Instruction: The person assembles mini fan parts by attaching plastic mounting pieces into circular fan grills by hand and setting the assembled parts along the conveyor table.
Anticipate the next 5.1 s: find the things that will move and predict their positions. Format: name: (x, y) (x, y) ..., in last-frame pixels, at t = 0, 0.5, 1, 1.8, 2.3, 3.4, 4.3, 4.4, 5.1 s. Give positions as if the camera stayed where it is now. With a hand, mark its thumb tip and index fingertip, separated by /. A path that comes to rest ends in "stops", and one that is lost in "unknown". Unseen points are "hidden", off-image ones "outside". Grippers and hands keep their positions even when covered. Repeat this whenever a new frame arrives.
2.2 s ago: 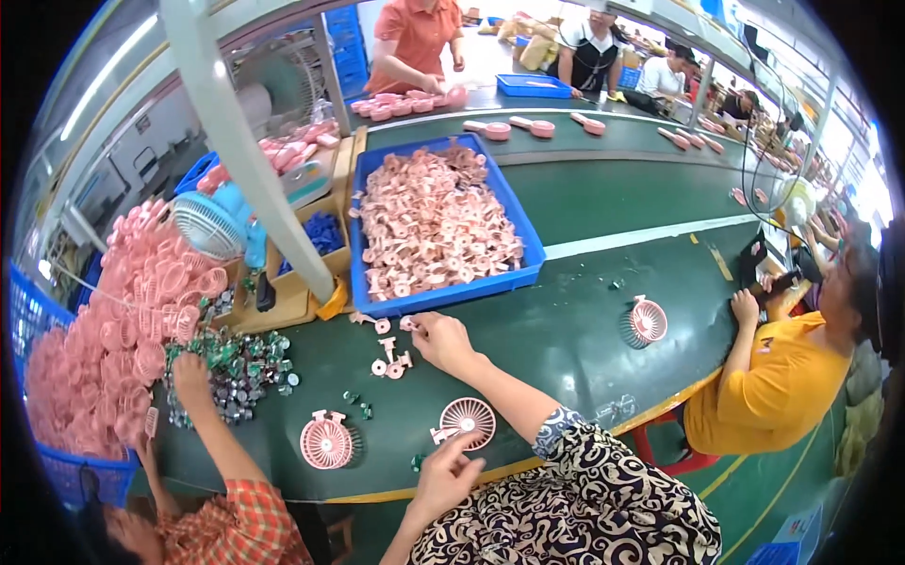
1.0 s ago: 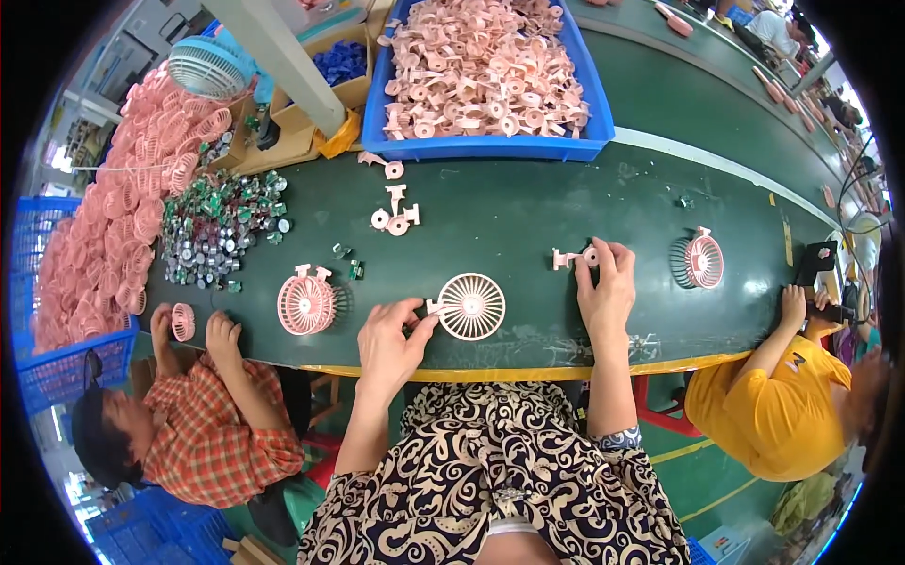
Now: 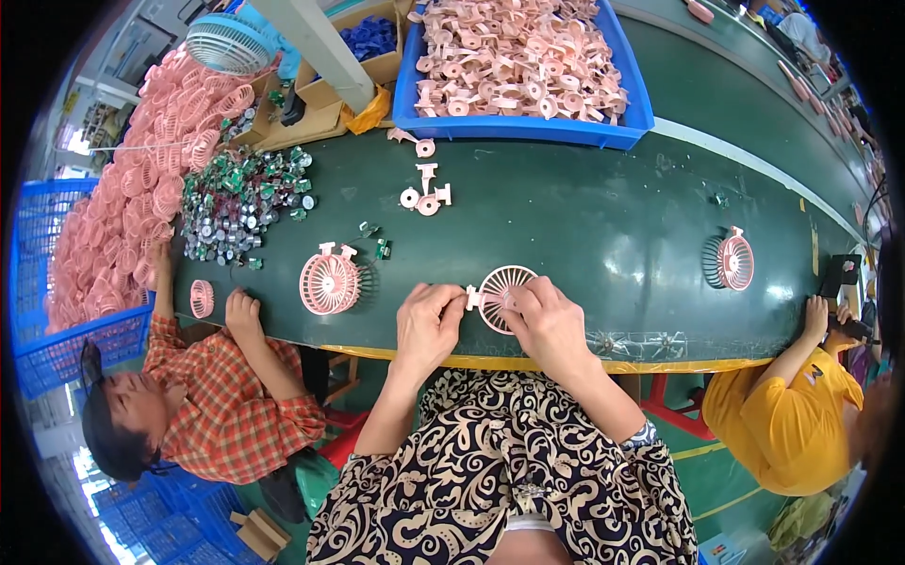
pink round fan grill: (509, 299) (504, 295) (546, 283) (778, 265) stops
pink round fan grill: (330, 282) (330, 282) (330, 282) (410, 272) (431, 262) (401, 237) (516, 293) stops
pink plastic mounting piece: (427, 192) (427, 192) (427, 192) (438, 176) (502, 188) (572, 205) (613, 266) (613, 266) (597, 271)
pink plastic mounting piece: (419, 198) (419, 198) (419, 198) (426, 189) (493, 183) (562, 183) stops
left hand: (459, 298)/(461, 295) (477, 289)/(458, 267) (444, 271)/(431, 250) (406, 313)/(376, 284) (433, 297)/(407, 266) (414, 260)/(364, 223) (480, 312)/(475, 281) (478, 311)/(473, 281) (473, 302)/(469, 300)
right hand: (506, 311)/(513, 294) (507, 301)/(514, 299) (533, 317)/(549, 287) (436, 200)/(450, 190) (510, 198)/(513, 193) (558, 208)/(564, 210) (618, 273)/(625, 262) (617, 274)/(626, 262) (601, 286)/(614, 267)

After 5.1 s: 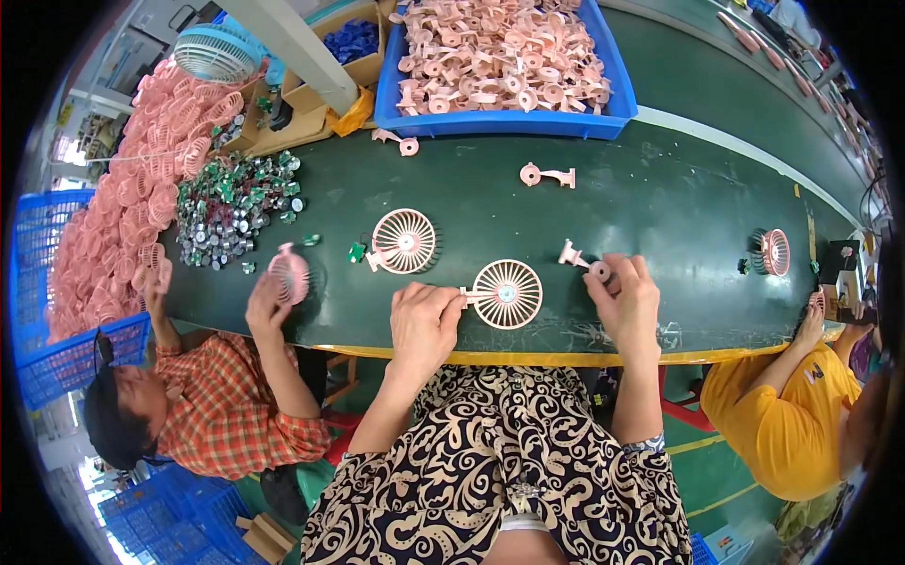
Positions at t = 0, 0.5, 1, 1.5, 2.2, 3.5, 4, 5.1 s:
pink round fan grill: (506, 294) (511, 299) (508, 297) (508, 297) (694, 256) stops
pink round fan grill: (404, 240) (404, 240) (404, 240) (404, 240) (403, 243) (470, 276) (491, 279) (512, 295)
pink plastic mounting piece: (585, 263) (499, 300) hidden hidden hidden hidden hidden hidden
pink plastic mounting piece: (546, 175) (546, 175) (546, 175) (546, 175) (546, 175) (608, 278) (613, 281) (594, 272)
left hand: (462, 298)/(458, 296) (463, 300)/(463, 301) (482, 289)/(462, 265) (476, 287)/(462, 265) (438, 292)/(421, 264) (433, 287)/(429, 273) (445, 294)/(450, 259) (461, 294)/(466, 282)
right hand: (591, 278)/(604, 259) (510, 308)/(515, 294) (516, 309)/(514, 299) (485, 325)/(500, 295) (582, 228)/(591, 204) (615, 280)/(626, 267) (619, 285)/(630, 272) (596, 287)/(612, 270)

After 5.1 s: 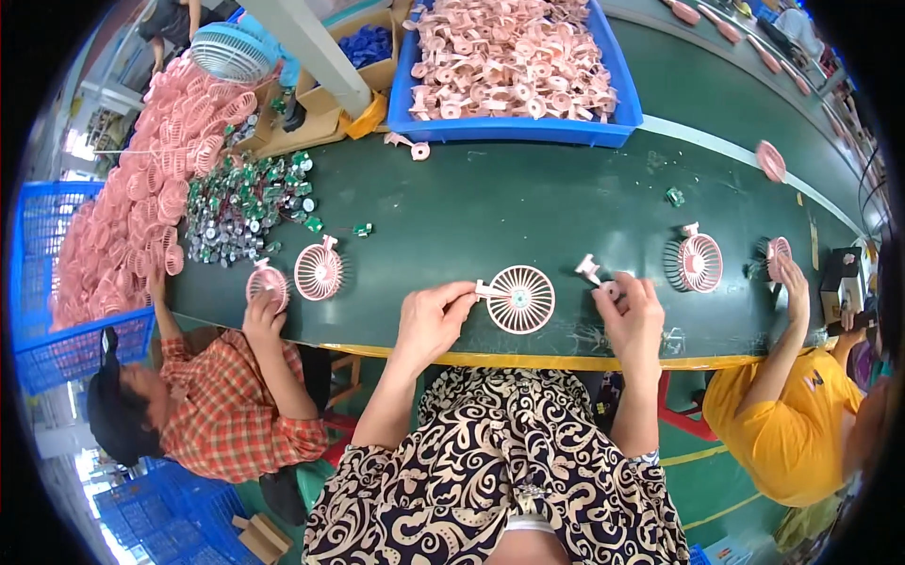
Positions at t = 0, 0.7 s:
pink plastic mounting piece: (600, 278) (506, 299)
right hand: (602, 293)/(617, 276) (516, 310)/(522, 294)

